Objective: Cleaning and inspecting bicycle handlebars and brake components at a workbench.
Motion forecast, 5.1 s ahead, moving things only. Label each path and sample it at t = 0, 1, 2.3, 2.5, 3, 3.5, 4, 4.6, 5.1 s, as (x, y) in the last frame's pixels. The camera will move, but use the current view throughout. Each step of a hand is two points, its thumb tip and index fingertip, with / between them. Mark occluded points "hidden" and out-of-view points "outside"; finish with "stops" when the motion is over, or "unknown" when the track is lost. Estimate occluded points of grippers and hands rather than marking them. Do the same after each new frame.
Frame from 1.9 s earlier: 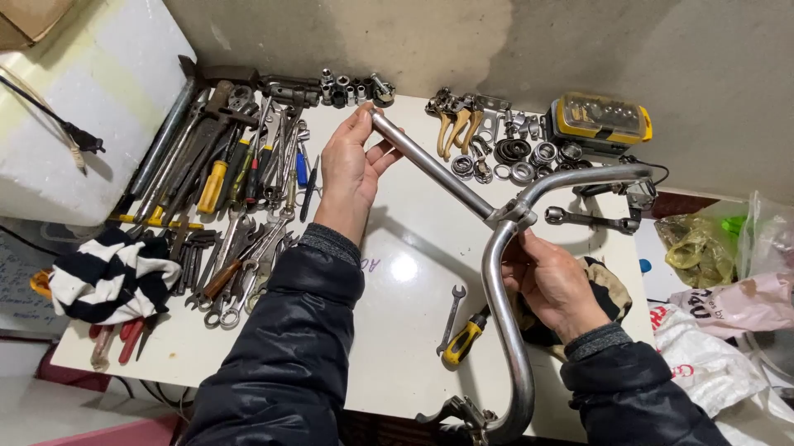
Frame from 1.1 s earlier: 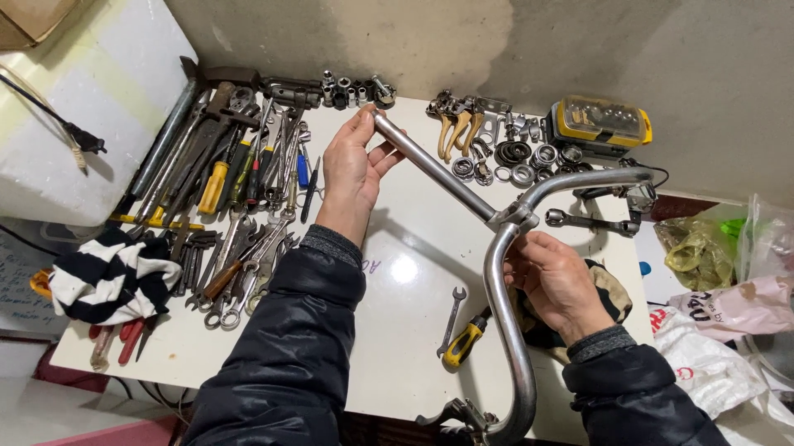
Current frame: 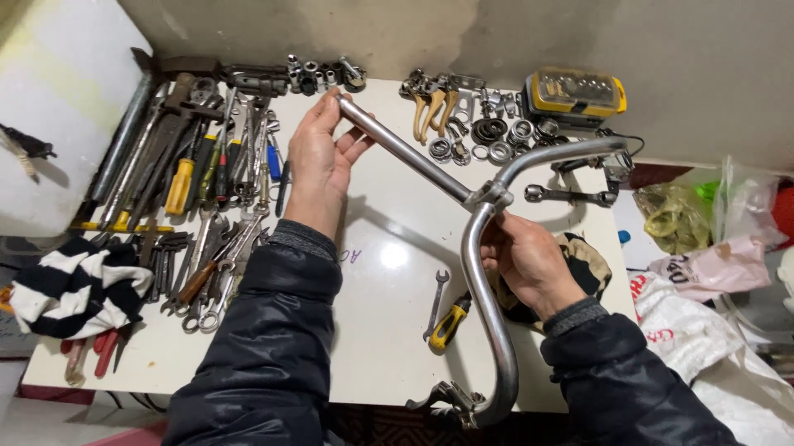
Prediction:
left hand: (331, 97)/(336, 91) (328, 97)/(333, 94) (332, 94)/(342, 106) stops
right hand: (493, 209)/(479, 225) (491, 215)/(483, 223) (483, 233)/(483, 220) (487, 224)/(484, 226) (487, 232)/(484, 227) (489, 219)/(479, 223) (491, 228)/(477, 236) (490, 218)/(480, 224) (487, 219)/(476, 226)

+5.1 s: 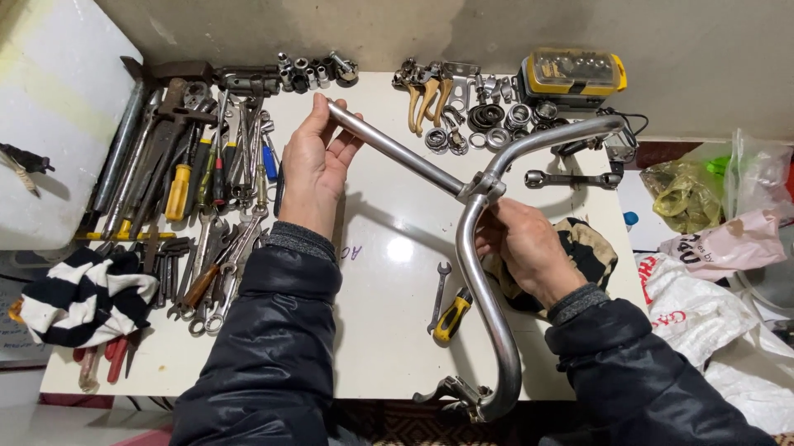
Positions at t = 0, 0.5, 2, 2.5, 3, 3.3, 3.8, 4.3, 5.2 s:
chrome bicycle handlebar with stem: (481, 190) (480, 189) (481, 189) (480, 189) (480, 189) (479, 189) (482, 190) (477, 191) (411, 239)
left hand: (320, 92)/(331, 103) (320, 92)/(331, 103) (320, 92)/(332, 103) (321, 93)/(331, 105) (320, 94)/(332, 105) (320, 94)/(331, 106) (323, 94)/(332, 106) (323, 103)/(337, 119) (389, 199)/(414, 233)
right hand: (486, 208)/(475, 215) (482, 207)/(471, 218) (484, 204)/(474, 215) (480, 210)/(478, 216) (479, 212)/(479, 209) (481, 206)/(476, 214) (484, 204)/(477, 213) (474, 208)/(462, 187) (405, 276)/(411, 234)

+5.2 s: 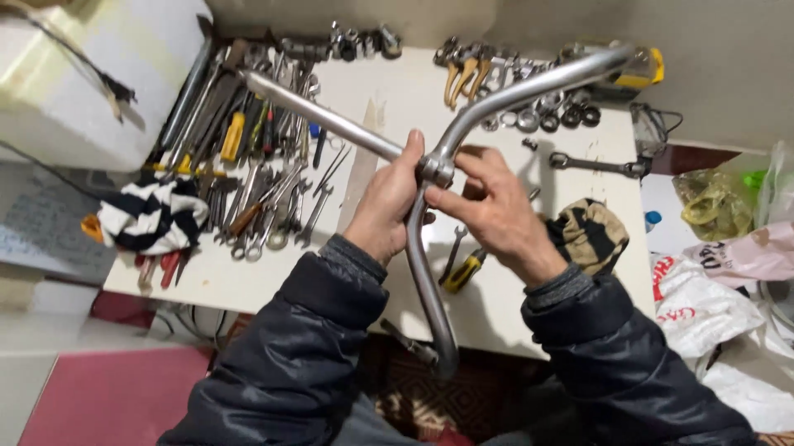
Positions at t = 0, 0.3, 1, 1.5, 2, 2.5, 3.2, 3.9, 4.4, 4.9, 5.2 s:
chrome bicycle handlebar with stem: (433, 167) (400, 160) (390, 144) (391, 137) (404, 133) (430, 129) (425, 129) (432, 142) (446, 146) (429, 141) (442, 142)
dark double-ended socket wrench: (598, 166) (598, 166) (598, 166) (578, 159) (587, 151) (574, 168) (570, 177) (523, 155) (536, 162) (538, 184) (553, 137)
left hand: (419, 130)/(436, 169) (380, 122)/(417, 160) (379, 120)/(432, 136) (383, 108)/(437, 125) (397, 102)/(445, 128) (424, 105)/(455, 131) (419, 105)/(441, 138) (426, 106)/(444, 152) (439, 112)/(454, 158) (420, 104)/(439, 150) (437, 106)/(447, 154)
right hand: (424, 191)/(434, 162) (445, 177)/(432, 136) (545, 210)/(559, 206) (574, 171)/(571, 146) (571, 156)/(579, 143) (553, 130)/(540, 120) (534, 142)/(529, 123) (468, 145)/(467, 119) (476, 149)/(480, 137) (485, 161)/(489, 161) (494, 157)/(493, 145)

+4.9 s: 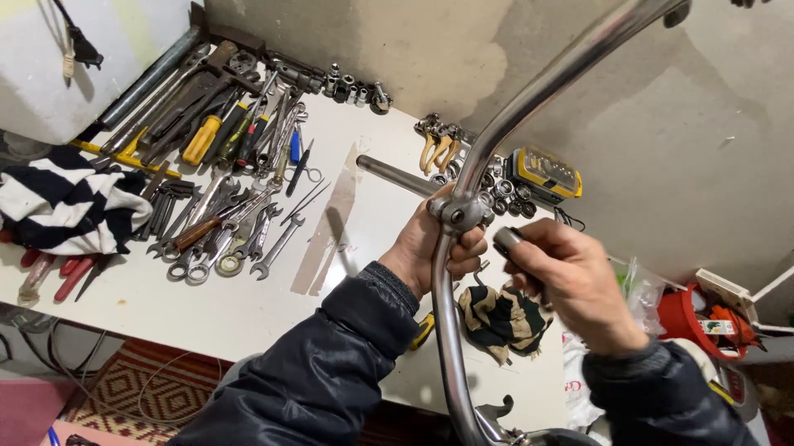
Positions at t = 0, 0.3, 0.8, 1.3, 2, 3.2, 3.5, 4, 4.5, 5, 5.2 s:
dark double-ended socket wrench: (531, 268) (552, 234) (533, 228) (521, 255) (569, 203) (536, 248) (523, 229) (541, 219) (524, 249) (517, 258) (533, 234)
left hand: (455, 179)/(467, 223) (466, 184)/(472, 228) (469, 188)/(475, 231) (458, 176)/(466, 220) (470, 186)/(481, 233) (458, 179)/(470, 219) (459, 178)/(474, 222) (466, 183)/(474, 228) (466, 185)/(475, 229) (457, 173)/(465, 221) (464, 178)/(473, 226)
right hand: (512, 245)/(512, 244) (523, 244)/(520, 233) (512, 231)/(509, 219) (510, 238)/(504, 242) (518, 233)/(509, 215) (534, 216)/(514, 212) (510, 226)/(508, 206) (509, 233)/(504, 215) (504, 234)/(501, 216) (506, 243)/(506, 236) (519, 237)/(520, 226)

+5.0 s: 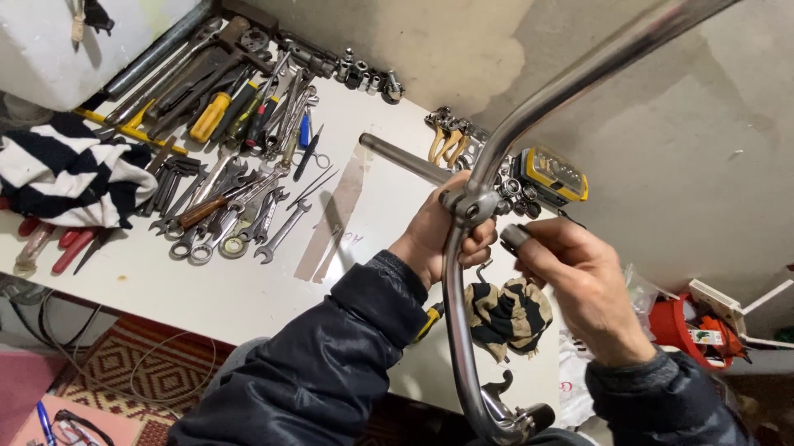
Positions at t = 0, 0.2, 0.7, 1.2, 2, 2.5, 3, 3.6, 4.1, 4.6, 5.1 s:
chrome bicycle handlebar with stem: (471, 204) (478, 211) (487, 218) (473, 205) (480, 211) (485, 216) (479, 207) (476, 209) (479, 201) (481, 202) (477, 195)
dark double-ended socket wrench: (533, 258) (550, 235) (596, 206) (521, 261) (559, 222) (582, 201) (535, 252) (525, 278) (490, 405) (481, 383) (524, 346)
left hand: (474, 168)/(480, 217) (480, 174)/(488, 223) (494, 190)/(496, 222) (474, 175)/(481, 216) (480, 177)/(491, 222) (493, 189)/(489, 226) (481, 176)/(488, 218) (480, 178)/(484, 222) (474, 150)/(496, 203) (480, 163)/(486, 194) (472, 149)/(498, 182)
right hand: (522, 243)/(521, 235) (534, 237)/(535, 226) (526, 233)/(531, 215) (515, 215)/(513, 233) (524, 232)/(527, 219) (530, 237)/(524, 214) (521, 223)/(511, 234) (508, 308)/(504, 283) (463, 386)/(468, 336) (466, 368)/(468, 320) (507, 370)/(487, 313)

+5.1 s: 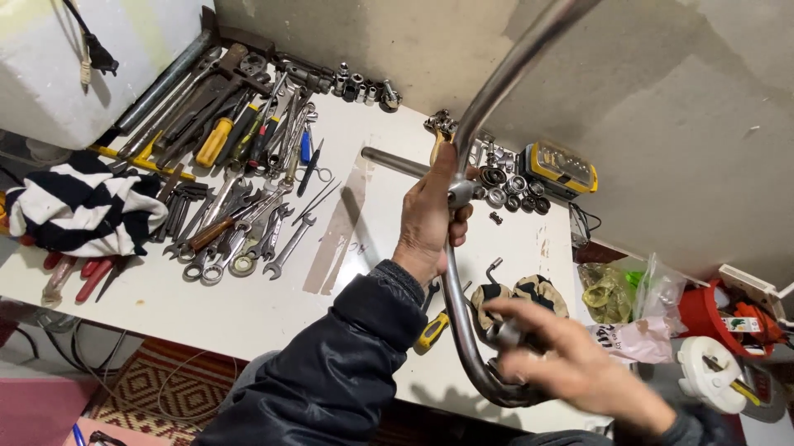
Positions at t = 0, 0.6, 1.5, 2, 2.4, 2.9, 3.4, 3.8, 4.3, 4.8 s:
chrome bicycle handlebar with stem: (458, 192) (465, 194) (473, 198) (476, 204) (483, 208) (476, 200) (482, 205) (480, 200) (484, 203) (486, 208)
dark double-ended socket wrench: (521, 339) (536, 239) (543, 220) (576, 189) (547, 218) (533, 230) (527, 255) (504, 255) (515, 265) (551, 235)
left hand: (446, 148)/(480, 177) (452, 146)/(484, 175) (462, 149)/(493, 179) (473, 152)/(494, 195) (490, 158)/(477, 206) (473, 145)/(492, 189) (485, 155)/(497, 192) (472, 151)/(495, 185) (476, 152)/(501, 187) (481, 158)/(512, 195)
right hand: (505, 364)/(484, 309) (516, 238)/(512, 239) (508, 221)/(509, 218) (500, 221)/(520, 202) (520, 239)/(517, 212) (519, 215)/(517, 238) (523, 223)/(503, 243) (519, 209)/(480, 240) (536, 216)/(491, 237) (521, 231)/(515, 238)

